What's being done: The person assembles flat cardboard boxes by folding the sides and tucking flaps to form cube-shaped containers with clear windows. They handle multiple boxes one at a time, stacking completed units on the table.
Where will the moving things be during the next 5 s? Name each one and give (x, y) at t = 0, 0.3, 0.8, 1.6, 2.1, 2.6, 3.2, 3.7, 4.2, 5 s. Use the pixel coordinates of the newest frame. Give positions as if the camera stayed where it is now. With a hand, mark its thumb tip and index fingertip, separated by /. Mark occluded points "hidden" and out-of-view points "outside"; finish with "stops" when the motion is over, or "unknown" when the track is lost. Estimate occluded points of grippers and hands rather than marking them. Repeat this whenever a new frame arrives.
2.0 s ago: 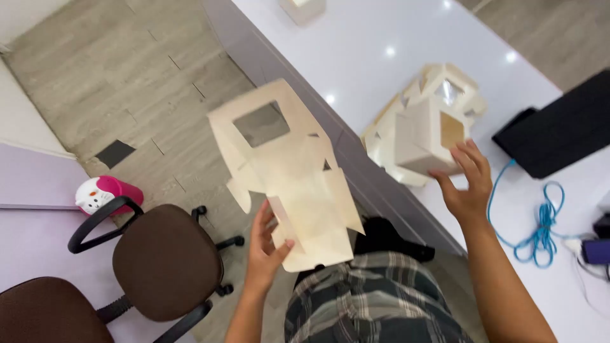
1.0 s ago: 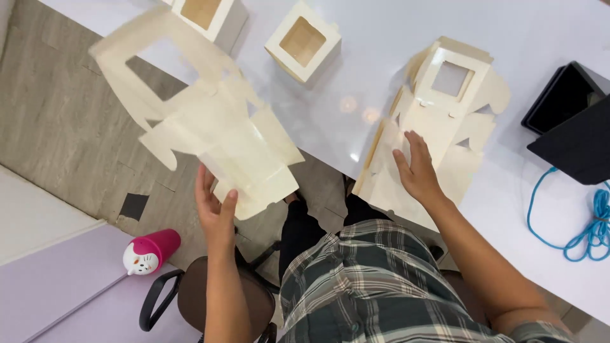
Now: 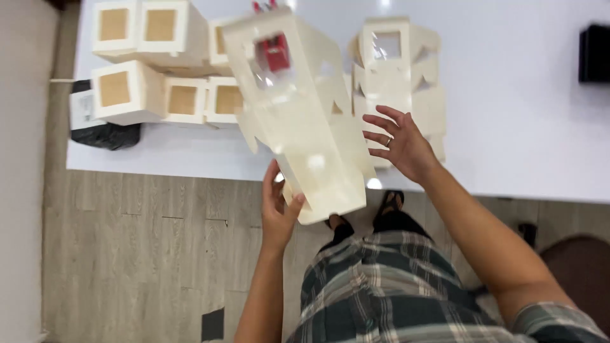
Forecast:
cream window box folded from a flat blank: (303, 124) (422, 115) (550, 99) (490, 92) (406, 133) (365, 130) (366, 150) (496, 160) (506, 175) (314, 183)
left hand: (305, 195)/(273, 161) (406, 181)/(375, 131) (526, 181)/(547, 141) (522, 122)/(522, 121) (421, 126)/(427, 108) (392, 132)/(397, 105) (376, 102)/(390, 95) (512, 116)/(514, 109) (501, 128)/(502, 118) (324, 144)/(350, 144)
right hand: (409, 113)/(380, 108) (444, 163)/(442, 143) (590, 132)/(566, 122) outside (441, 106)/(438, 99) (404, 134)/(400, 137) (451, 127)/(453, 99) (576, 93)/(560, 89) (579, 138)/(573, 128) (389, 127)/(369, 120)

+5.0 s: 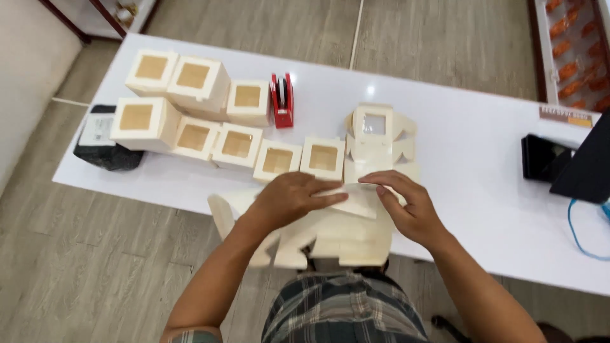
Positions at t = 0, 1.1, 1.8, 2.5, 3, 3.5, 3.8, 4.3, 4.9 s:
cream window box folded from a flat blank: (310, 227) (252, 197) (268, 202) (375, 160) (472, 161) (465, 169) (411, 165) (348, 154) (342, 130)
left hand: (322, 194)/(344, 197) (291, 203)/(297, 204) (322, 216)/(326, 218) (356, 198)/(338, 170) (431, 201)/(450, 171) (425, 208)/(445, 181) (376, 206)/(375, 162) (314, 163)/(313, 136) (300, 140)/(302, 114)
right hand: (379, 187)/(364, 179) (311, 223)/(308, 223) (308, 247)/(327, 221) (389, 208)/(402, 215) (504, 163)/(480, 150) (452, 173)/(446, 161) (388, 167)/(387, 150) (341, 172)/(342, 146) (350, 135)/(358, 133)

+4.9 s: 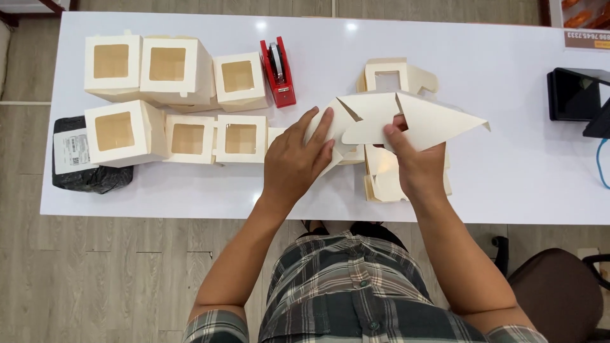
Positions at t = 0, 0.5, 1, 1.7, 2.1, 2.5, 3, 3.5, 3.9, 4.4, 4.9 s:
cream window box folded from a flat blank: (381, 122) (373, 123) (364, 108) (400, 144) (462, 135) (483, 149) (457, 162) (343, 174) (308, 196) (289, 166) (261, 155)
left hand: (332, 142)/(333, 111) (329, 125)/(327, 92) (320, 107)/(307, 71) (377, 125)/(367, 110) (434, 134)/(429, 145) (474, 138)/(452, 162) (423, 139)/(393, 147) (303, 189)/(303, 160) (286, 206)/(285, 176) (277, 206)/(278, 191) (262, 212)/(265, 193)
right hand: (390, 125)/(397, 119) (359, 140)/(372, 139) (346, 120)/(349, 120) (422, 168)/(414, 141) (524, 174)/(535, 161) (521, 162)/(502, 142) (488, 174)/(491, 170) (357, 176)/(353, 177) (346, 180)/(356, 147) (293, 189)/(287, 180) (276, 196)/(270, 194)

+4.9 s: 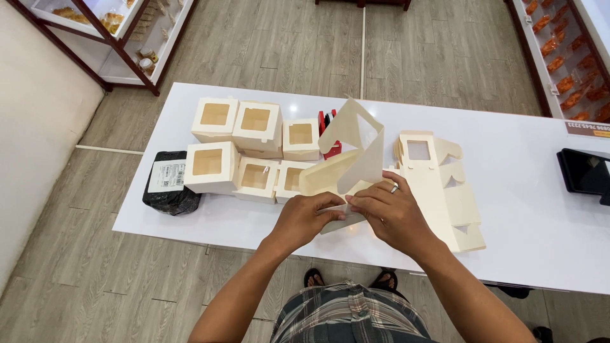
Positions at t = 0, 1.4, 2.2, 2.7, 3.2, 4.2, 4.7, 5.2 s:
cream window box folded from a flat blank: (345, 173) (351, 175) (340, 167) (384, 154) (489, 167) (454, 177) (322, 179) (344, 180)
left hand: (342, 216)/(343, 204) (339, 212)/(348, 202) (335, 208)/(344, 199) (373, 199)/(375, 188) (477, 200)/(483, 187) (413, 145)/(370, 145) (309, 163)/(319, 162) (325, 173)/(325, 158)
right hand: (352, 207)/(348, 204) (360, 204)/(358, 201) (355, 194)/(350, 193) (391, 187)/(390, 185) (492, 179)/(494, 177) (465, 223)/(475, 178) (372, 201)/(347, 189) (367, 178)/(366, 157)

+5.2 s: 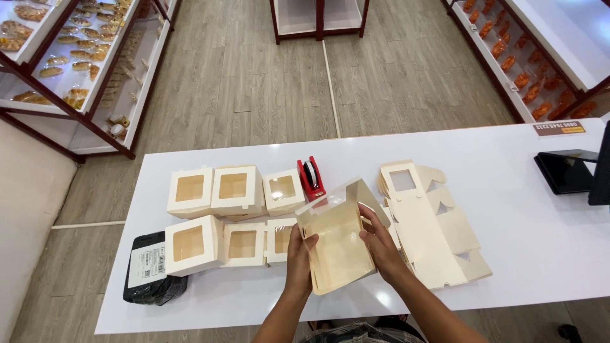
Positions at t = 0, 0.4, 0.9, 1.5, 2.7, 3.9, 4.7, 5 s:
cream window box folded from a flat blank: (338, 238) (385, 252) (477, 236) (501, 245) (349, 219) (325, 274) (501, 232) (530, 224)
left hand: (317, 237)/(314, 217) (366, 235)/(366, 225) (472, 225)/(459, 220) (519, 233)/(487, 208) (321, 220)/(327, 206) (303, 264)/(310, 260) (417, 270)/(420, 254) (446, 258)/(446, 247)
right hand: (361, 232)/(356, 206) (412, 214)/(405, 210) (516, 229)/(509, 225) (539, 225)/(514, 216) (367, 219)/(364, 203) (336, 261)/(328, 254) (530, 233)/(525, 219) (556, 225)/(545, 215)

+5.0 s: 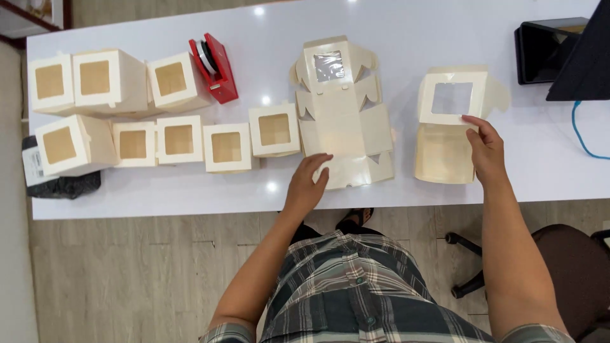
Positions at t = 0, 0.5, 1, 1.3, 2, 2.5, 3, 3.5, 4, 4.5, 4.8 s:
cream window box folded from a flat blank: (451, 129) (444, 133) (444, 133) (444, 133) (444, 133) (444, 133) (444, 133) (447, 131) (399, 138) (270, 169) (210, 161)
assembled cream window box: (274, 130) (275, 111) (273, 99) (277, 93) (144, 74) (138, 77) stops
stack of flat cardboard box blanks: (341, 114) (341, 114) (341, 114) (341, 114) (329, 119) (282, 127) (292, 122) (301, 99) (301, 81) (280, 72) (280, 72)
left hand: (325, 169)/(332, 156) (295, 137)/(281, 111) (291, 133)/(272, 93) (282, 118)/(272, 92) (146, 101)/(129, 76) (139, 107)/(118, 75) (291, 176)/(296, 163) (327, 160)/(323, 134) (312, 149)/(315, 133) (229, 195)/(236, 159) (167, 208)/(160, 152)
right hand: (471, 132)/(463, 119) (486, 137)/(475, 133) (340, 139)/(338, 124) (297, 157)/(303, 140) (272, 154)/(287, 130) (238, 167)/(241, 137) (423, 122)/(434, 102) (447, 159)/(462, 143) (397, 159)/(405, 143) (275, 175)/(287, 151) (232, 170)/(246, 138)

